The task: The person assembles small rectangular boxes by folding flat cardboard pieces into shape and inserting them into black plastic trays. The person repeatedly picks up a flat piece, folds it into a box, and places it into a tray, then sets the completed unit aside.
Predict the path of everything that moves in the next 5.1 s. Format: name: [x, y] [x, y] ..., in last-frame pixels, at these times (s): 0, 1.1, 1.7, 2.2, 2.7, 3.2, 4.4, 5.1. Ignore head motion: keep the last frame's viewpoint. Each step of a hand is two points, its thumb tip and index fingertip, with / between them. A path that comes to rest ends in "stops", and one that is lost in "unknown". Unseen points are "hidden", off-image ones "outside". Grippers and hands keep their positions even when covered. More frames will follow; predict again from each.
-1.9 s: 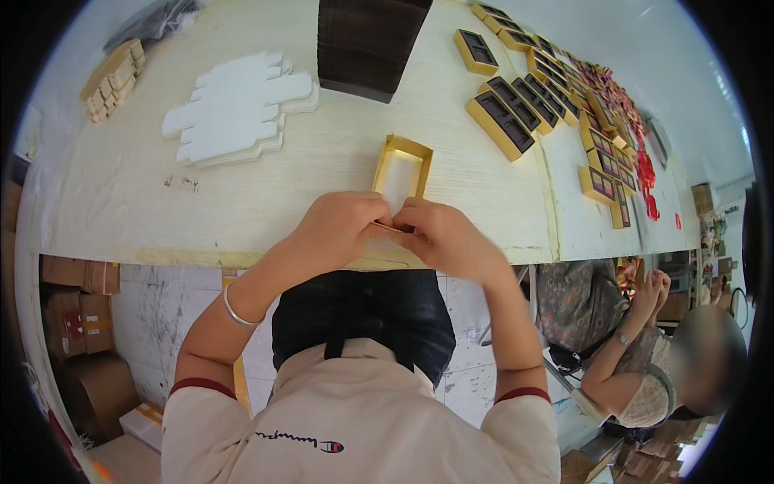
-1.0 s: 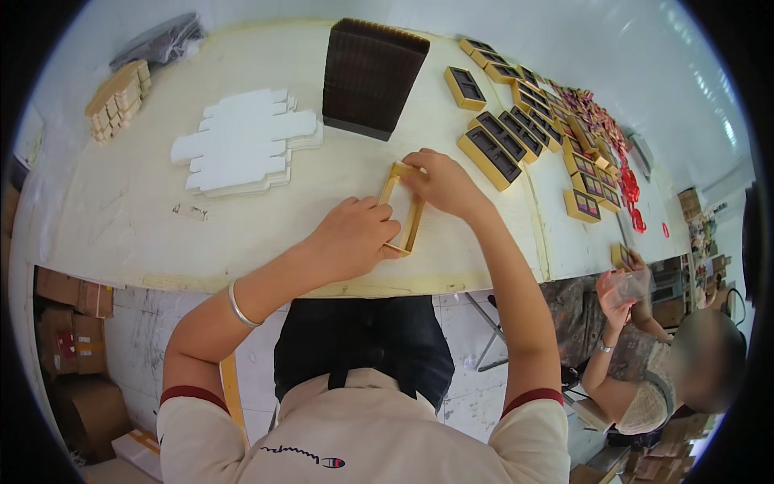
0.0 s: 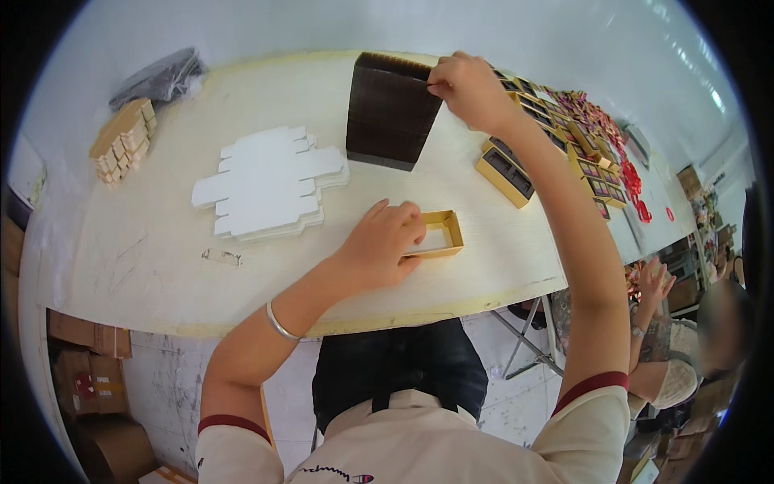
gold cardboard box: [423, 236] [421, 232] [432, 245] [416, 250] [419, 244] [416, 250] [496, 206] [498, 207]
black plastic tray: [399, 67] [475, 158] [431, 227] [417, 236] [419, 233] [413, 239] [500, 198] [503, 203]
gold cardboard box: [266, 180] [266, 180] [266, 180] [266, 180] [266, 180] [266, 180] [268, 177] [404, 294]
left hand: [417, 268]/[413, 241] [413, 252]/[402, 198] [413, 259]/[409, 203] [399, 265]/[412, 201] [408, 262]/[409, 194] [382, 270]/[391, 208] [264, 232]/[248, 213] [368, 334]/[372, 330]
right hand: [431, 87]/[434, 88] [498, 134]/[513, 156] [470, 240]/[459, 211] [462, 256]/[443, 238] [438, 272]/[431, 247] [430, 275]/[446, 217] [496, 221]/[509, 188] [507, 257]/[528, 225]

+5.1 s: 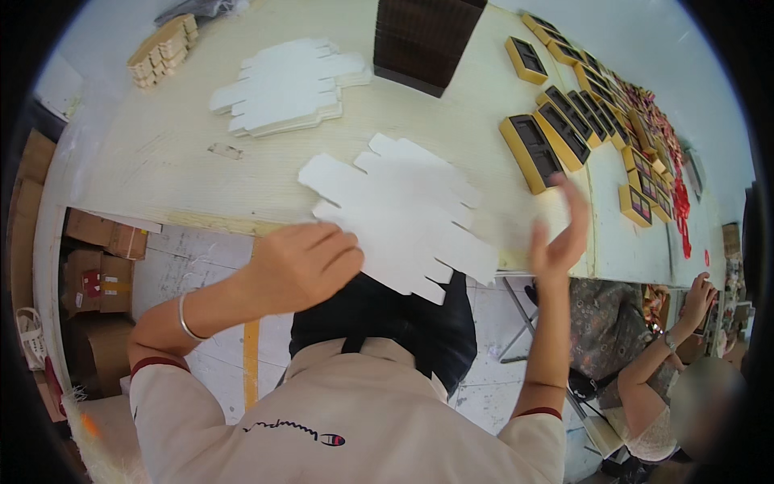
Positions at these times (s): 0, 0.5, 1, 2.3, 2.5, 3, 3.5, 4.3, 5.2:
gold cardboard box: [399, 218] [400, 194] [404, 189] [391, 232] [390, 222] [412, 211] [406, 212] [408, 199] [409, 179]
left hand: [347, 252]/[351, 248] [395, 266]/[401, 236] [386, 211]/[384, 202] [391, 225]/[394, 213] [361, 255]/[364, 234] [394, 260]/[394, 220] [386, 257]/[394, 240] [402, 256]/[405, 225] [377, 212]/[384, 197]
right hand: [530, 213]/[561, 182] [425, 264]/[427, 242] [425, 231]/[419, 198] [392, 274]/[390, 256] [391, 250]/[395, 241] [409, 268]/[403, 239] [404, 256]/[411, 244] [422, 245]/[429, 230] [437, 232]/[440, 223]

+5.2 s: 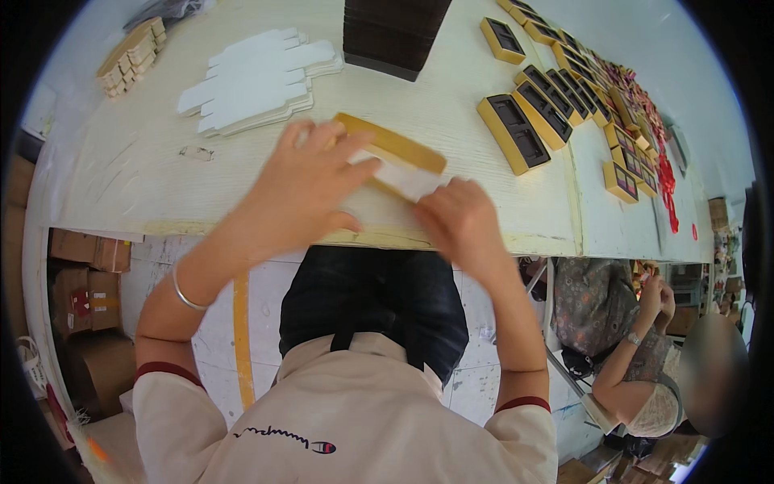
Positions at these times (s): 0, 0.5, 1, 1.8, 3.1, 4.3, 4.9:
gold cardboard box: [385, 167] [367, 193] [369, 187] [373, 182] [383, 179] [397, 198] [390, 219]
black plastic tray: hidden hidden hidden hidden outside [447, 202] [397, 209]
left hand: [353, 204]/[359, 188] [340, 242]/[344, 225] [365, 241]/[361, 238] [367, 228]/[382, 198] [361, 221]/[357, 160] [369, 222]/[379, 159] [362, 226]/[387, 166]
right hand: [417, 220]/[420, 210] [405, 244]/[402, 229] [401, 267]/[383, 241] [386, 228]/[388, 210] outside [443, 174]/[470, 185] [439, 253]/[433, 218]

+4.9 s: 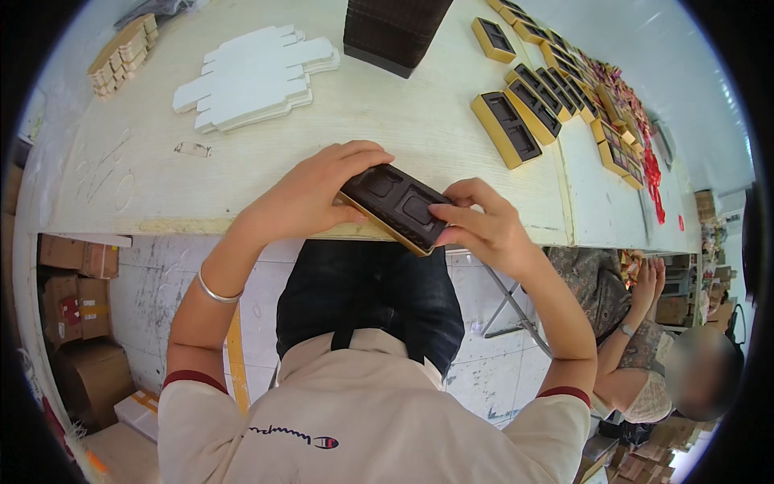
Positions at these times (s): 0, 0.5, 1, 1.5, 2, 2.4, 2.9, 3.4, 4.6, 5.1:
gold cardboard box: [389, 212] [388, 213] [381, 211] [387, 211] [389, 202] [384, 203] [375, 202] [422, 176] [483, 104] [488, 103]
black plastic tray: [397, 202] [394, 204] [386, 202] [391, 201] [390, 191] [385, 192] [378, 190] [424, 167] [490, 98] [493, 98]
left hand: [361, 220]/[386, 160] [370, 237]/[401, 168] [377, 240]/[398, 160] [378, 234]/[403, 170] [381, 231]/[406, 169] [374, 228]/[396, 168] [370, 221]/[400, 173] [399, 211]/[420, 159] [248, 129]/[245, 97] [220, 96]/[231, 85]
right hand: [439, 243]/[432, 210] [434, 243]/[417, 213] [416, 268]/[413, 203] [426, 246]/[421, 217] [427, 226]/[425, 217] [434, 213]/[432, 206] [417, 242]/[414, 204] [440, 194]/[459, 173] [421, 90]/[426, 84] [428, 84]/[432, 77]

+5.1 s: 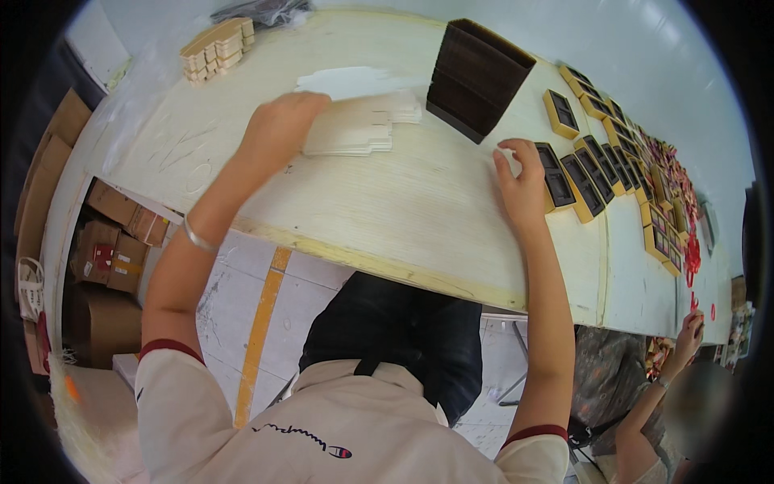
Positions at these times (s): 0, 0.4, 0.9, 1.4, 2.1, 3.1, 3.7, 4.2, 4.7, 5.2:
gold cardboard box: [351, 106] [418, 225] [417, 237] [427, 260] [442, 261] [452, 259] [451, 253] [451, 252] [456, 239] [462, 245]
left hand: [311, 122]/[323, 115] [405, 258]/[404, 248] [392, 295]/[390, 278] [403, 276]/[394, 239] [417, 232]/[437, 227] [430, 287]/[427, 268] [428, 291]/[442, 268] [435, 294]/[427, 277] [440, 273]/[447, 252] [417, 272]/[417, 260]
right hand: [498, 152]/[502, 146] [459, 281]/[470, 262] [428, 299]/[437, 286] [399, 295]/[395, 262] [460, 287]/[463, 275] [447, 303]/[449, 270] [441, 292]/[454, 282] [448, 317]/[445, 283] [450, 283]/[457, 271] [473, 274]/[478, 258]

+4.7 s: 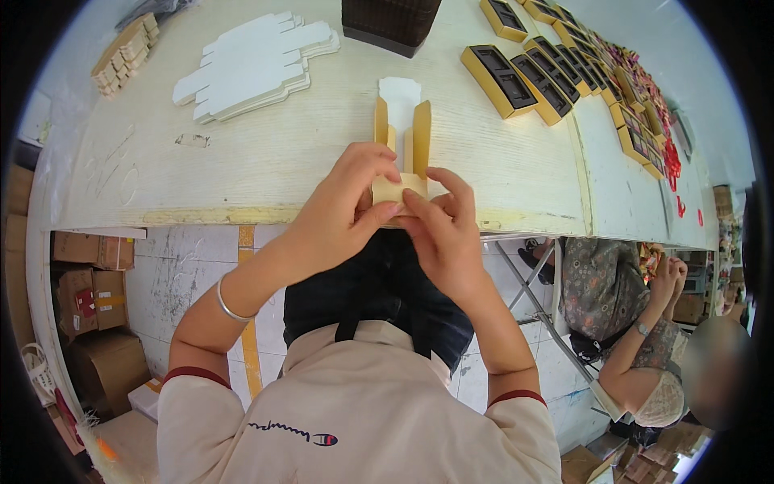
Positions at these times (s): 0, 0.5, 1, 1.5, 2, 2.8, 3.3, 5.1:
gold cardboard box: [399, 163] [410, 168] [371, 181] [373, 173] [374, 169] [377, 167] [376, 163] [388, 163]
black plastic tray: hidden hidden hidden hidden hidden hidden outside [457, 171]
left hand: [392, 207]/[395, 181] [366, 211]/[364, 197] [342, 238]/[346, 212] [381, 233]/[383, 207] [381, 225]/[380, 220] [377, 229]/[375, 215] [343, 196]/[359, 128] [390, 214]/[389, 123]
right hand: [407, 215]/[412, 199] [432, 200]/[434, 181] [432, 225]/[410, 191] [398, 227]/[396, 216] [416, 242]/[393, 215] [397, 224]/[396, 219] [465, 69]/[437, 46] [478, 94]/[487, 114]

